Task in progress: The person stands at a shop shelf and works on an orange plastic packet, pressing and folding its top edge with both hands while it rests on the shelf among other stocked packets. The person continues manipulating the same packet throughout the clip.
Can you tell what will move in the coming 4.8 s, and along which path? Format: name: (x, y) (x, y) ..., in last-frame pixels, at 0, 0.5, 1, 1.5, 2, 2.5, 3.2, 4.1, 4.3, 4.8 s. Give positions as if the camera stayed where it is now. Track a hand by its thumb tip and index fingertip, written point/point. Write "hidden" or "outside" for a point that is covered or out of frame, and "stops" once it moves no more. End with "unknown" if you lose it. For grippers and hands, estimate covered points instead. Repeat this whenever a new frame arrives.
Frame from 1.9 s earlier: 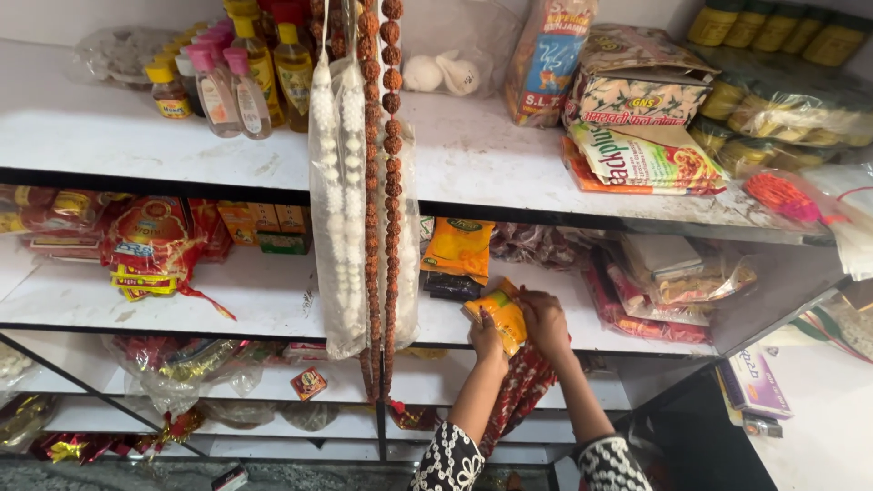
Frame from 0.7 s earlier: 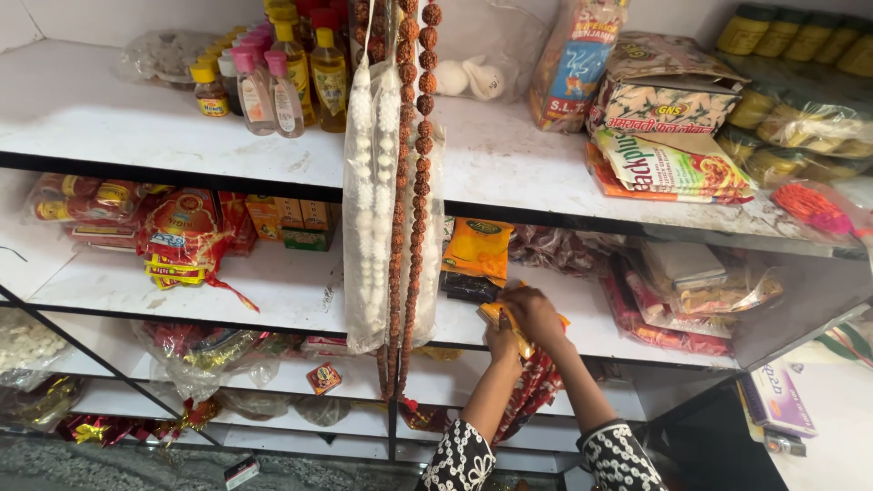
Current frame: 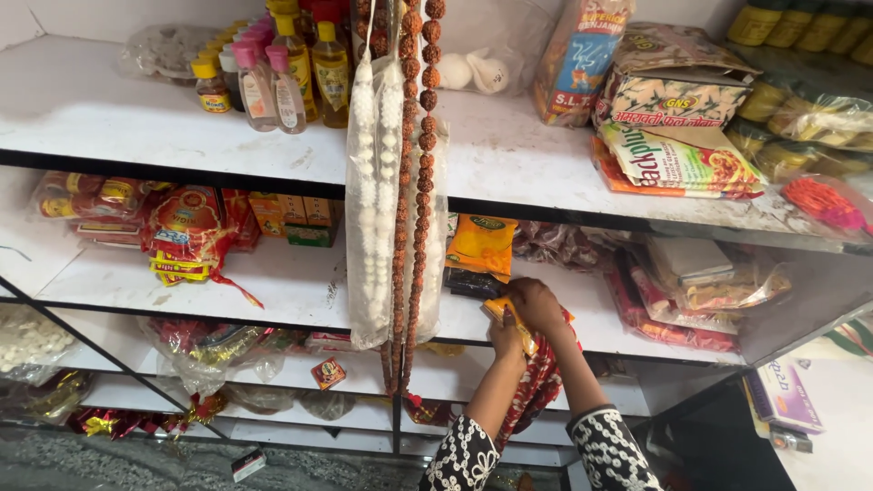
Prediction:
orange plastic packet: (510, 318) (525, 309) (528, 310) (527, 314) (528, 314) (527, 313) (522, 317) (521, 320) (518, 322) (544, 307)
red patterned cloth: (537, 382) (535, 388) (534, 403) (539, 411) (537, 409) (538, 404) (543, 382) (551, 383) (550, 389) (566, 405)
right hand: (515, 289)/(510, 283) (515, 305)/(511, 294) (537, 331)/(534, 319) (559, 330)/(556, 318) (562, 333)/(560, 323) (562, 324)/(561, 318) (533, 296)/(534, 293) (530, 279)/(530, 283) (532, 294)/(529, 292) (556, 327)/(553, 315)

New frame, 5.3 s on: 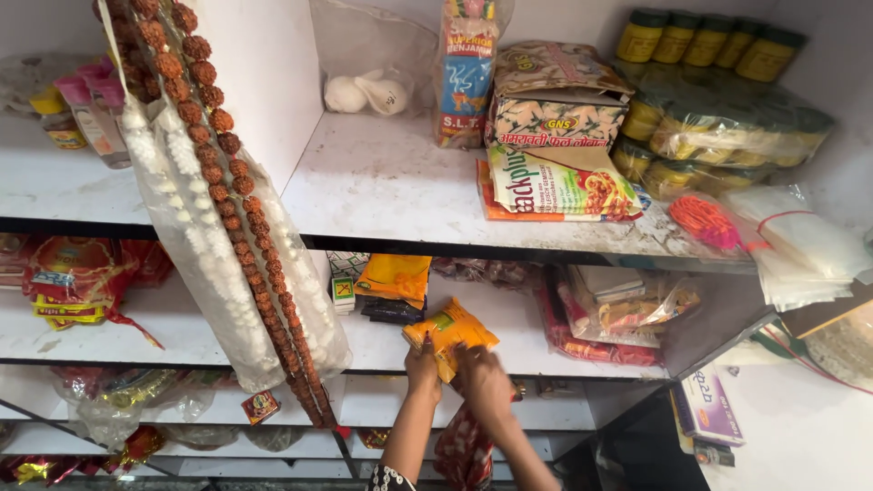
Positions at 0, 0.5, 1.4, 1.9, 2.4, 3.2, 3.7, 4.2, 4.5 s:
red patterned cloth: (465, 443) (490, 414) (457, 412) (467, 400) (458, 405) (463, 423) (464, 427) (462, 426) (464, 417)
left hand: (429, 337)/(430, 329) (444, 333)/(446, 324) (431, 365)/(434, 352) (434, 364)/(434, 347) (430, 361)/(433, 344) (443, 369)/(434, 334) (444, 376)/(434, 337) stops
right hand: (466, 360)/(465, 349) (505, 332)/(508, 328) (438, 325)/(429, 320) (430, 302)/(434, 302) (424, 302)/(419, 299) (451, 337)/(447, 330) (469, 335)/(465, 329) (449, 330)/(451, 327) (450, 317)/(446, 310)

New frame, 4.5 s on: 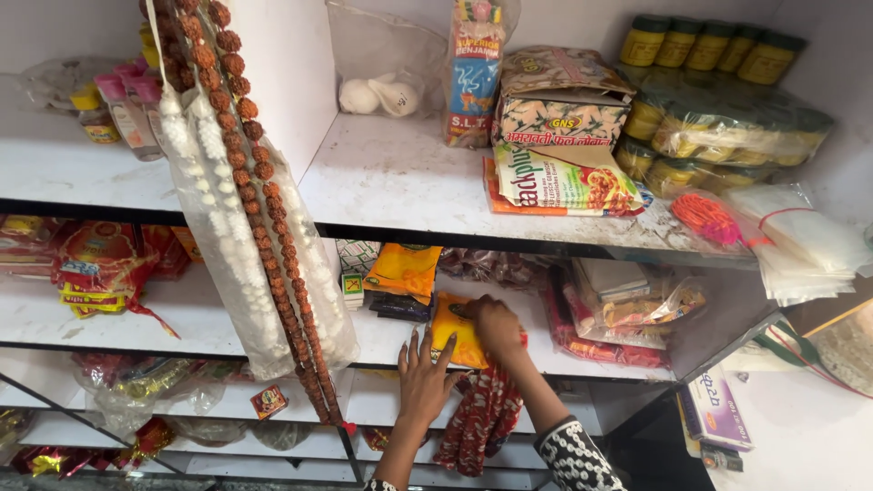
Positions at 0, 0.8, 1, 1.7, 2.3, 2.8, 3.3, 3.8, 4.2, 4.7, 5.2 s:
left hand: (461, 372)/(452, 335) (462, 371)/(452, 333) (462, 371)/(437, 330) (463, 377)/(427, 330) (450, 369)/(425, 330) (439, 347)/(433, 331) (460, 322)/(453, 311) (379, 418)/(378, 414) (458, 383)/(449, 351) (478, 352)/(447, 317) (394, 453)/(392, 446)
right hand: (468, 315)/(464, 308) (451, 308)/(452, 302) (464, 311)/(462, 300) (461, 358)/(447, 353) (475, 318)/(468, 308) (478, 312)/(473, 306) stops

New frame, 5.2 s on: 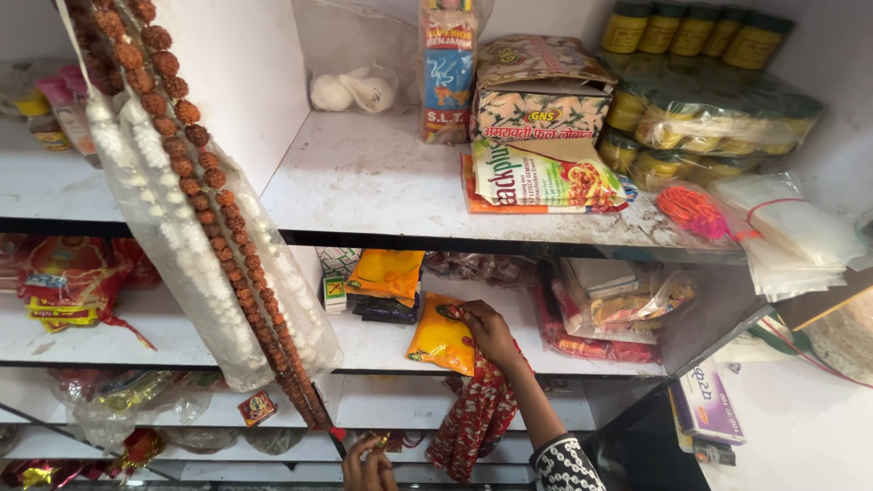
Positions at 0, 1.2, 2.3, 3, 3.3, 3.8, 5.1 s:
left hand: (384, 460)/(381, 453) (451, 378)/(428, 342) (451, 376)/(425, 340) (448, 377)/(428, 340) (451, 376)/(426, 341) (453, 378)/(428, 341) (451, 376)/(421, 338)
right hand: (466, 316)/(462, 309) (448, 338)/(441, 334) (442, 314)/(433, 308) (455, 346)/(443, 340) (460, 347)/(449, 342) (452, 339)/(443, 337) (461, 342)/(455, 327)

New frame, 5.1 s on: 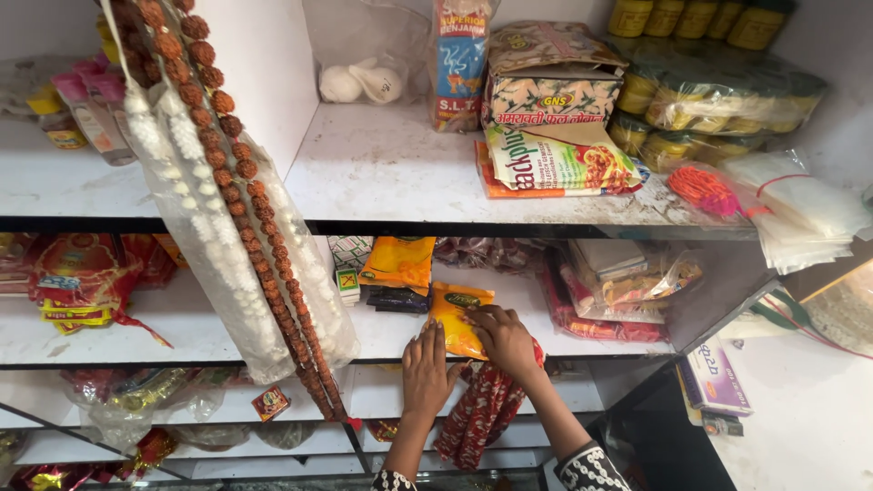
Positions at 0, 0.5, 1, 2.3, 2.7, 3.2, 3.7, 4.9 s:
red patterned cloth: (483, 404) (479, 398) (482, 402) (489, 402) (485, 399) (486, 401) (485, 408) (465, 414)
left hand: (468, 361)/(437, 324) (467, 361)/(437, 325) (469, 362)/(437, 326) (466, 363)/(435, 326) (462, 364)/(435, 327) (464, 363)/(436, 327) (462, 365)/(435, 328) (452, 373)/(424, 333)
right hand: (479, 327)/(472, 313) (461, 308)/(450, 296) (448, 297)/(441, 287) (461, 324)/(456, 315) (463, 315)/(458, 304) (472, 306)/(468, 295) (474, 334)/(470, 318) (453, 353)/(444, 341)

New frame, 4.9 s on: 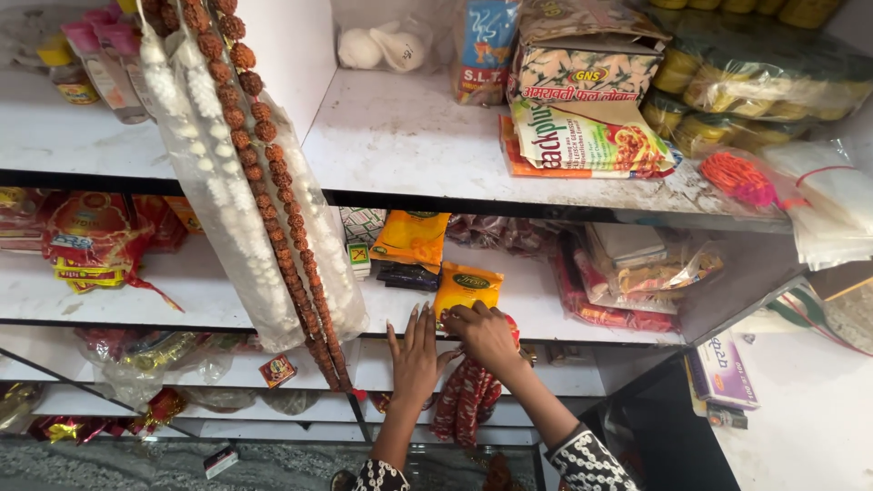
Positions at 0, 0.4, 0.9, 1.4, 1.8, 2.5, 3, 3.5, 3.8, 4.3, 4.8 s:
red patterned cloth: (469, 393) (463, 393) (476, 399) (480, 398) (490, 385) (484, 387) (486, 389) (478, 396) (485, 387) (491, 391) (486, 375)
right hand: (458, 332)/(450, 320) (451, 334)/(440, 321) (460, 337)/(452, 323) (480, 336)/(474, 323) (461, 294)/(456, 290) (461, 299)/(455, 294) (467, 296)/(461, 291) (460, 321)/(448, 310) (482, 294)/(471, 289) (470, 321)/(457, 309) (505, 265)/(495, 249)

